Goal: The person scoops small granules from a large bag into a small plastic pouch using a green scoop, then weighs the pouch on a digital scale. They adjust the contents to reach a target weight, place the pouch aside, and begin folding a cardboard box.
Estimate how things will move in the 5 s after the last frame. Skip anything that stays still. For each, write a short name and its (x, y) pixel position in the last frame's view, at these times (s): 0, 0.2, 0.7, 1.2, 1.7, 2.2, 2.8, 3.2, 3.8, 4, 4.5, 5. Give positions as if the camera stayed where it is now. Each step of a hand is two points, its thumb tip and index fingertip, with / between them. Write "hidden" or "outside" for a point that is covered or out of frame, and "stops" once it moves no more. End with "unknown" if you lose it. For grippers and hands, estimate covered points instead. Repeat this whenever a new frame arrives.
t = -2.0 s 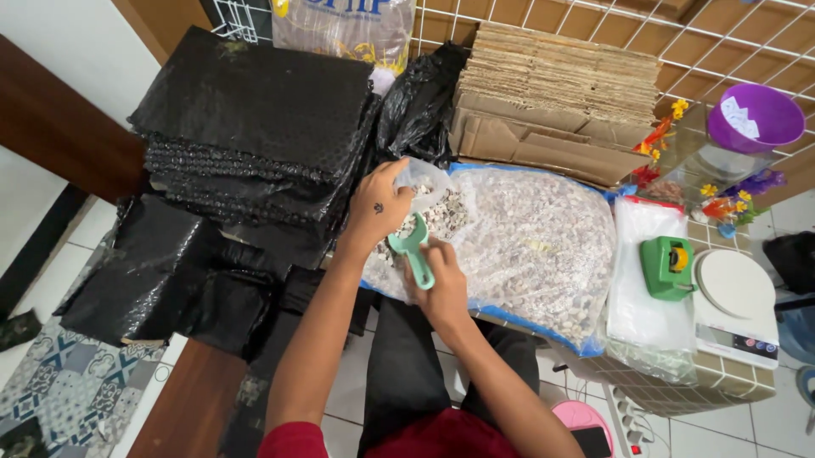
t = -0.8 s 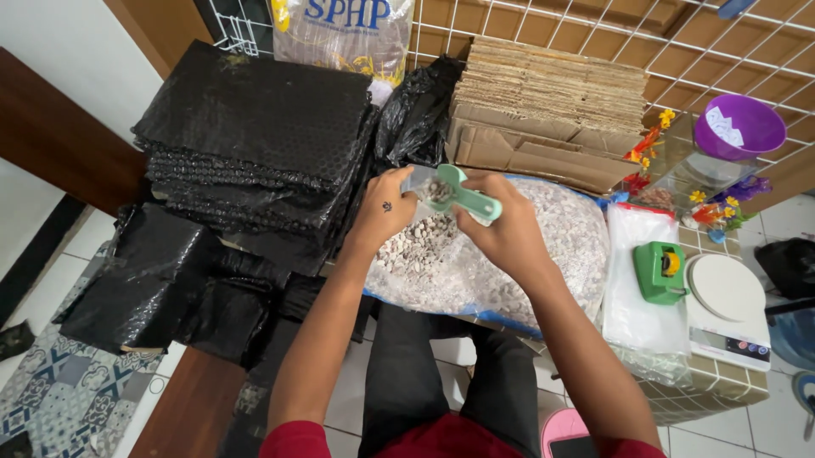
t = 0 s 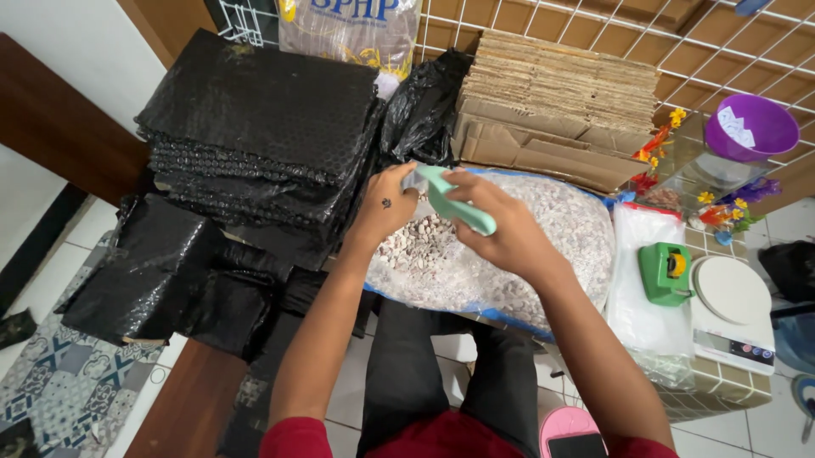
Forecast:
mint green plastic scoop: (448, 201) (444, 189) (447, 235) (454, 236) (488, 208) (444, 188) (455, 225) stops
small clear plastic pouch: (415, 184) (413, 184) (425, 190) (426, 187) (423, 187) (417, 189) (453, 154) (544, 206) (639, 255) (694, 267) (787, 305) (778, 330)
left hand: (413, 189)/(420, 166) (410, 190)/(418, 166) (408, 191)/(414, 166) (407, 193)/(411, 169) (411, 194)/(415, 167) (412, 194)/(419, 166) (424, 160)/(445, 126) (512, 206)/(551, 179) (601, 230)/(620, 239) (640, 236)/(665, 243) (726, 278)/(750, 273) (791, 306)/(814, 306)
right hand: (456, 219)/(449, 201) (449, 215)/(439, 197) (447, 249)/(455, 229) (461, 244)/(474, 239) (504, 218)/(516, 210) (449, 211)/(438, 188) (477, 225)/(505, 188) (534, 219)/(544, 194) (646, 264)/(649, 248) (707, 274)/(706, 256) (771, 375)/(754, 358) (737, 370)/(733, 354)

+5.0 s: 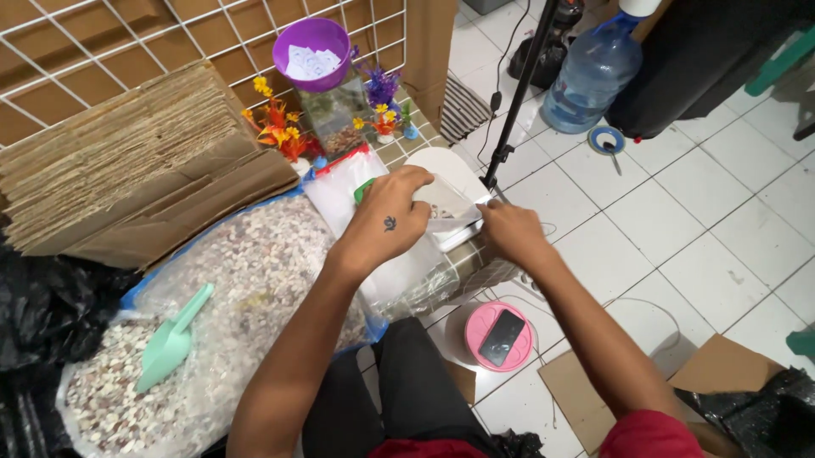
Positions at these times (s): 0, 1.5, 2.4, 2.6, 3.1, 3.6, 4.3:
small clear plastic pouch: (447, 207) (441, 170) (442, 177) (442, 176) (416, 179) stops
left hand: (414, 203)/(436, 182) (423, 157)/(429, 141) (422, 160)/(430, 149) (427, 155)/(434, 146) (359, 225)/(363, 202) (107, 373)/(92, 358) (120, 396)/(104, 371)
right hand: (487, 228)/(479, 217) (466, 144)/(448, 151) (452, 157)/(436, 153) (449, 154)/(437, 152) (413, 152)/(407, 139) (220, 316)/(203, 305) (208, 321)/(192, 320)

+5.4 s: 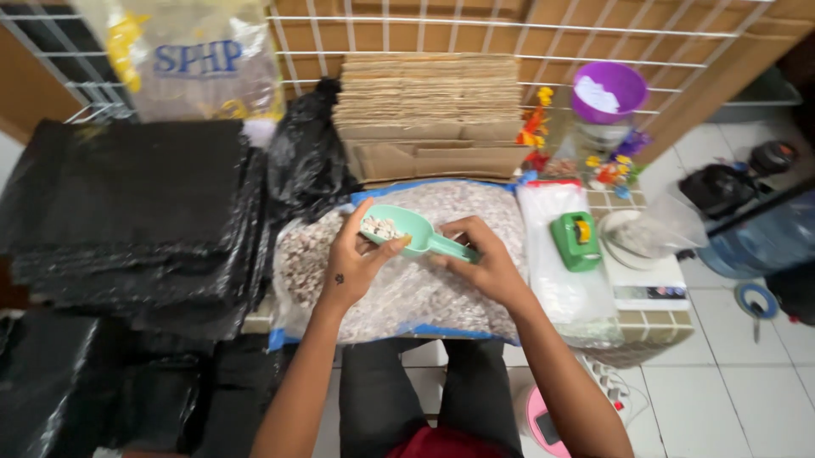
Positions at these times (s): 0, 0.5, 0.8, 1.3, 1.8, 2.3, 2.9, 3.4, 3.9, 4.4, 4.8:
mint green plastic scoop: (414, 234) (564, 240) (716, 247) (765, 240) (768, 233) (775, 233) (765, 232) (765, 233) stops
small clear plastic pouch: (658, 228) (658, 228) (658, 228) (675, 239) (673, 236) (681, 238) stops
left hand: (403, 244)/(368, 197) (554, 252)/(518, 193) (640, 260)/(629, 215) (662, 248)/(674, 218) (653, 246)/(659, 221) (668, 249)/(676, 222) (667, 246)/(678, 218) (670, 248)/(683, 223) (665, 248)/(676, 223) stops
right hand: (437, 260)/(442, 228) (585, 243)/(554, 222) (744, 251)/(696, 235) (759, 231)/(767, 218) (756, 225)/(765, 207) (763, 225)/(773, 206) (750, 225)/(761, 206) (750, 227)/(762, 206) (755, 226)/(763, 206) (754, 229)/(765, 208) (760, 231)/(768, 212)

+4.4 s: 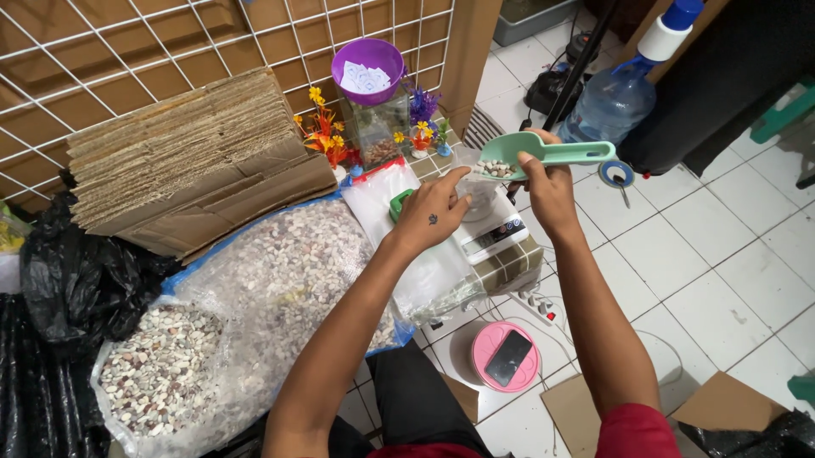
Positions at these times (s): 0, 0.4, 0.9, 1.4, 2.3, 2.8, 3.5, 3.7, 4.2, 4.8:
left hand: (465, 202)/(468, 174) (464, 201)/(467, 172) (465, 203)/(468, 173) (465, 204)/(468, 173) (470, 201)/(478, 169) (466, 199)/(471, 166) (465, 204)/(473, 170) (467, 203)/(474, 169) (474, 201)/(485, 168) (464, 197)/(468, 165)

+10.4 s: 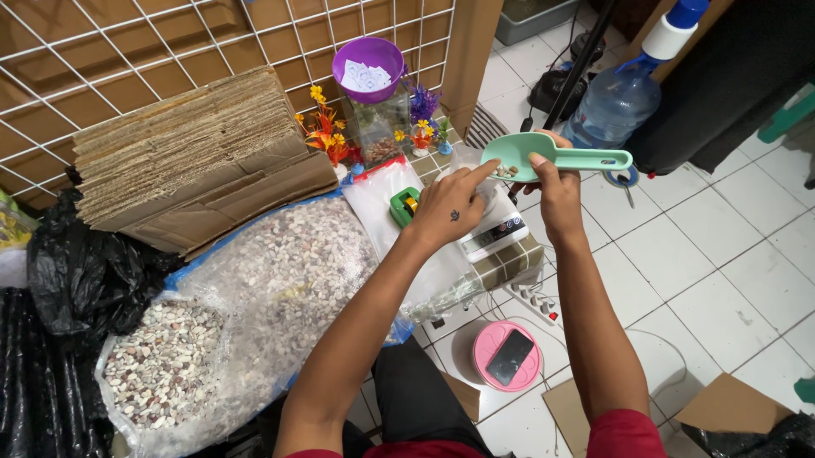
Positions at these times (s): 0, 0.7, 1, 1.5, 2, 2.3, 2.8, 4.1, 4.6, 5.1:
mint green plastic scoop: (541, 158) (543, 158) (545, 158) (534, 160) (458, 180) (360, 221) (165, 351) (173, 345) stops
small clear plastic pouch: (486, 192) (486, 192) (486, 192) (486, 192) (486, 192) (486, 192) (486, 192) (474, 184) (476, 175) (475, 173)
left hand: (473, 199)/(498, 164) (470, 198)/(488, 168) (467, 196)/(483, 160) (457, 199)/(470, 163) (392, 232)/(395, 191) (274, 298)/(262, 261) (115, 396)/(108, 373) (464, 173)/(471, 162) (454, 167)/(454, 166) (450, 161)/(456, 152)
right hand: (534, 156)/(536, 131) (536, 156)/(539, 133) (539, 156)/(541, 133) (528, 158)/(529, 136) (459, 178)/(455, 160) (352, 221)/(348, 201) (184, 353)/(118, 359) (481, 165)/(490, 145) (498, 156)/(493, 144) (494, 148)/(490, 129)

